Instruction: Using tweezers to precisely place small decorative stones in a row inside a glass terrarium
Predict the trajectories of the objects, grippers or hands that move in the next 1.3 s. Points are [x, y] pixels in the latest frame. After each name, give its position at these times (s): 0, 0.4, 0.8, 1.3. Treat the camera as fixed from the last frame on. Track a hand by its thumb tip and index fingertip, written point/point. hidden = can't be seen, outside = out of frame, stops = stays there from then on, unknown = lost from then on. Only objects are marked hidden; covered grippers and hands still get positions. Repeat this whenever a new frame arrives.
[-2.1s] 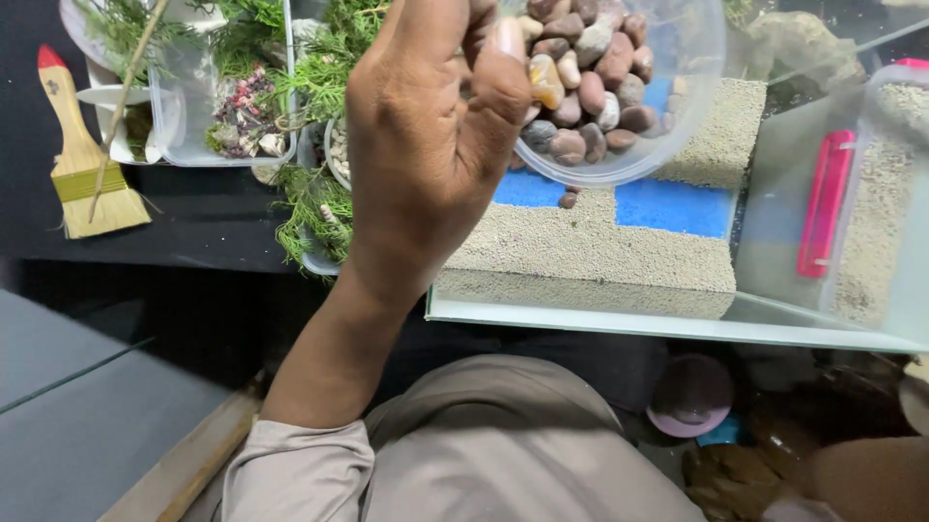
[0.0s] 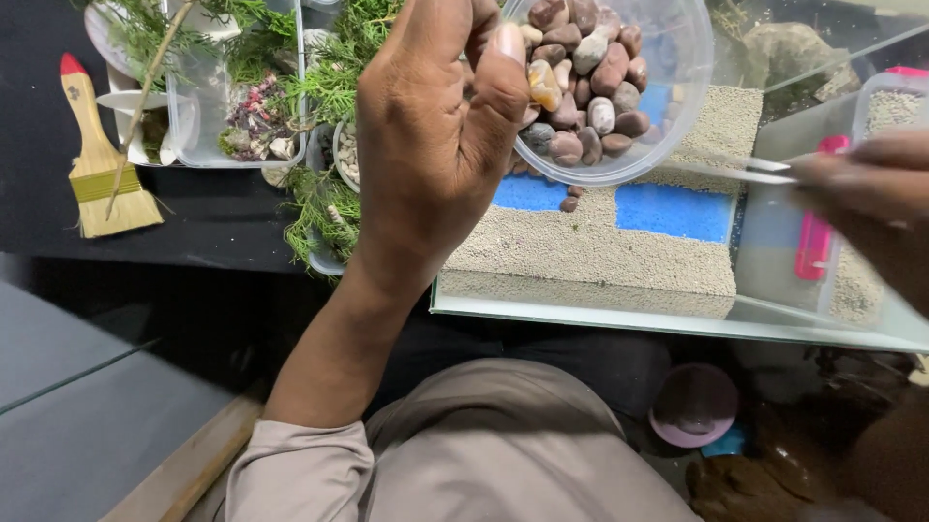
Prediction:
long metal tweezers: [733, 170] [600, 187] [613, 193] hidden
left hand: [494, 46]/[488, 69] [491, 38]/[490, 48] [494, 38]/[486, 51] [496, 43]/[487, 55]
right hand: [794, 201]/[789, 171] [651, 208]/[641, 178] [654, 187]/[595, 139] [662, 172]/[657, 154]

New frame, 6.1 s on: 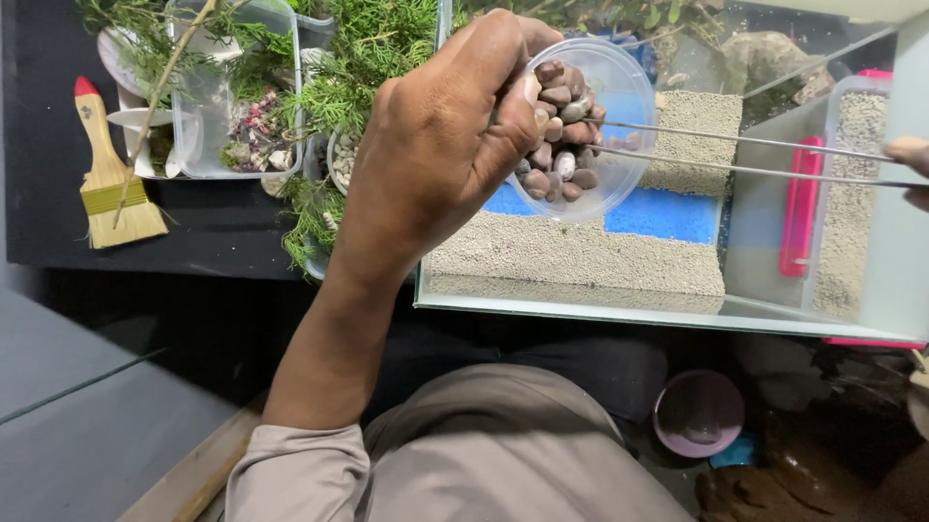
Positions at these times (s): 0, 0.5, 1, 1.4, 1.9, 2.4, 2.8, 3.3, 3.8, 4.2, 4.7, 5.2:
clear plastic cup of pebbles: [578, 129] [569, 91] [554, 80] stops
long metal tweezers: hidden hidden [714, 191] [598, 199] [586, 204] [606, 196] [606, 200] [591, 201] [607, 201] [596, 203] [588, 203] [601, 204]
left hand: [532, 84]/[547, 50] [496, 66]/[480, 79] [447, 48]/[452, 69] [450, 43]/[453, 65] [448, 52]/[447, 76] [450, 54]/[450, 74] [449, 52]/[458, 63] [452, 50]/[457, 65] [452, 49]/[459, 60] [458, 52]/[464, 60] [452, 55]/[459, 60] [455, 57]/[460, 67]

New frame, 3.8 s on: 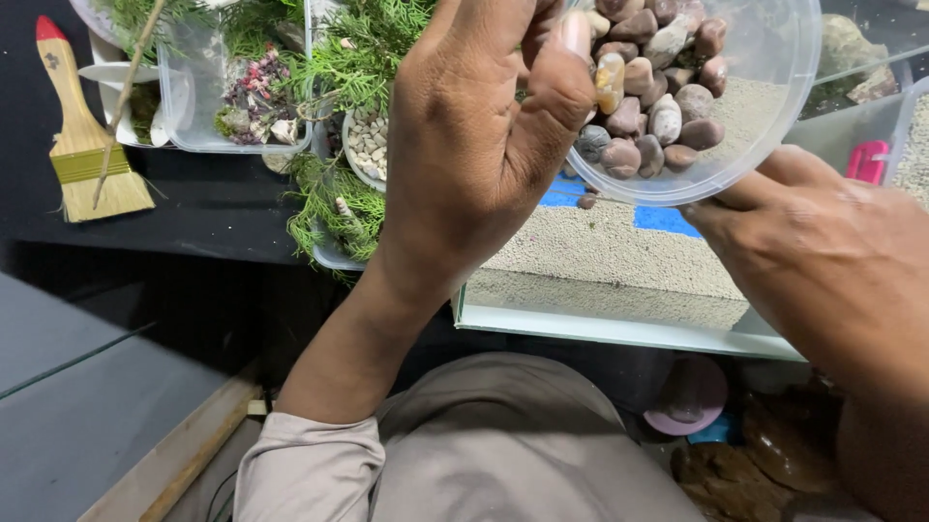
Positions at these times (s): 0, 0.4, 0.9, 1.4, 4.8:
clear plastic cup of pebbles: [682, 75] [684, 77] [684, 77] [683, 75] [697, 106]
long metal tweezers: [659, 203] [648, 205] [638, 204] [652, 206] [801, 177]
left hand: [565, 33]/[559, 45] [568, 36]/[564, 45] [560, 40]/[559, 44] [562, 42]/[557, 54] [615, 62]/[577, 76]
right hand: [706, 219]/[669, 189] [693, 224]/[658, 192] [691, 228]/[645, 179] [700, 221]/[678, 204] [920, 259]/[915, 226]

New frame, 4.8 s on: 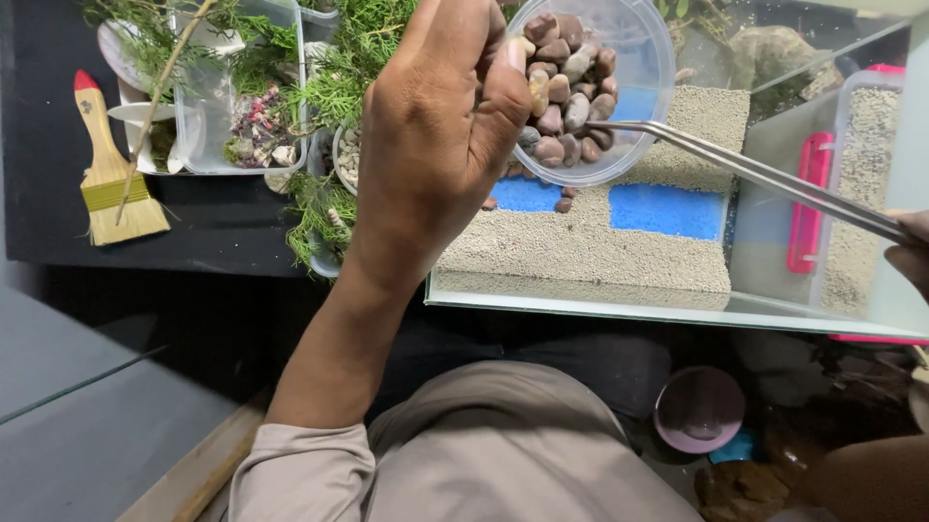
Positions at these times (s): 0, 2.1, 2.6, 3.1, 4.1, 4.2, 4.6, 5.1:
clear plastic cup of pebbles: [584, 90] [582, 96] [584, 94] [583, 77] [577, 43] stops
long metal tweezers: [769, 175] hidden hidden hidden [627, 201] [633, 204] [645, 198] [621, 200]
reddish-brown pebble: hidden [599, 148] hidden hidden [509, 161] [509, 163] [504, 177] [504, 177]
pale pinkish-grey pebble: hidden [578, 136] [586, 133] [596, 111] [569, 80] stops
left hand: [509, 58]/[489, 74] [531, 57]/[511, 65] [530, 64]/[512, 57] [486, 45]/[478, 63] [480, 12]/[472, 49] [479, 15]/[472, 51] [479, 18]/[472, 50] [483, 22]/[474, 43]

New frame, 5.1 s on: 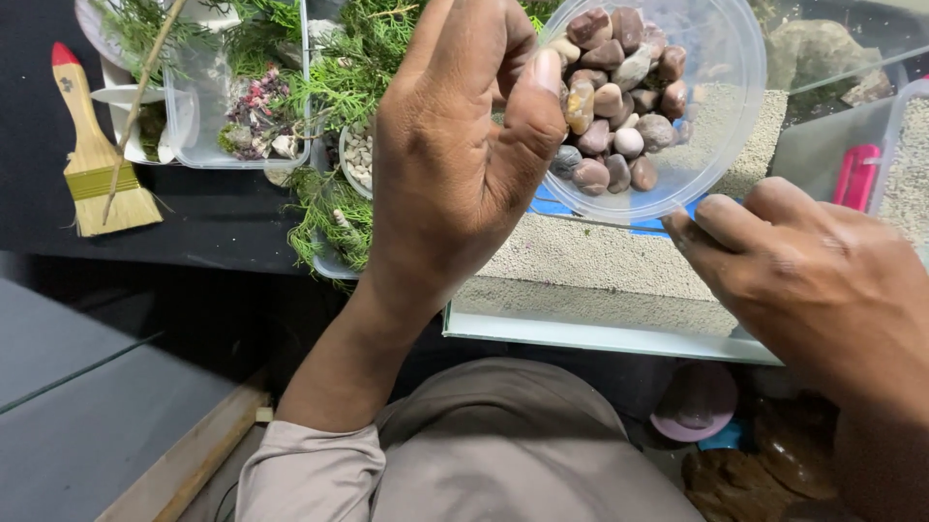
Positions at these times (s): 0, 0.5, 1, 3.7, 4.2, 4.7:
clear plastic cup of pebbles: [644, 100] [642, 100] [642, 97] [654, 120] [661, 119] [652, 105]
long metal tweezers: [650, 226] [642, 222] [651, 213] hidden hidden [785, 296]
pale pinkish-grey pebble: [629, 142] [626, 142] [625, 142] hidden [586, 265] [586, 265]
left hand: [538, 68]/[521, 82] [536, 69]/[522, 78] [536, 70]/[522, 82] [563, 85]/[535, 99] [562, 81]/[532, 99] [555, 71]/[516, 102]
right hand: [700, 230]/[686, 213] [708, 205]/[696, 223] [709, 206]/[708, 216] unknown

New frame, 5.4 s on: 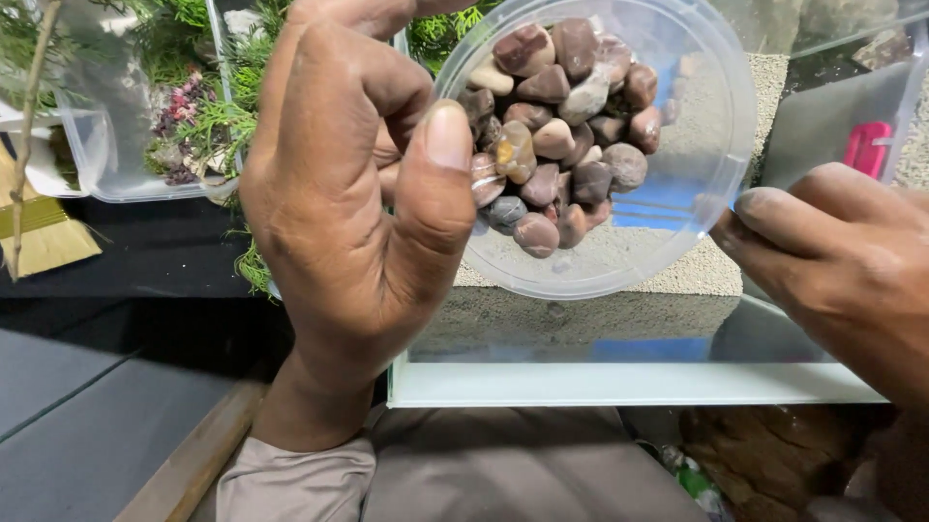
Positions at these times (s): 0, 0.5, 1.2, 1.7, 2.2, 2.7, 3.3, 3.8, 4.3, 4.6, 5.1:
clear plastic cup of pebbles: [589, 139] [584, 135] [584, 136] [582, 135] [584, 137] [572, 137] [570, 127] [575, 126] [583, 127] [588, 126] [588, 118]
long metal tweezers: [682, 218] [678, 226] [677, 222] [671, 219] [673, 221] [724, 275] [686, 265] [727, 239] [672, 213] [672, 209] [670, 205]
left hand: [432, 112]/[423, 138] [432, 114]/[423, 138] [425, 109]/[416, 140] [429, 109]/[413, 139] [428, 111]/[420, 138] [414, 106]/[410, 133] [428, 91]/[414, 120] [419, 100]/[407, 128] [427, 98]/[420, 126] [429, 96]/[419, 131] [434, 93]/[419, 120]
right hand: [737, 238]/[719, 211] [737, 243]/[700, 203] [735, 256]/[706, 211] [742, 247]/[706, 197] [743, 244]/[709, 194] [810, 299]/[781, 267] [770, 273]/[731, 234] [810, 271]/[775, 220] [737, 228]/[685, 185] [732, 223]/[686, 174] [737, 208]/[704, 194]

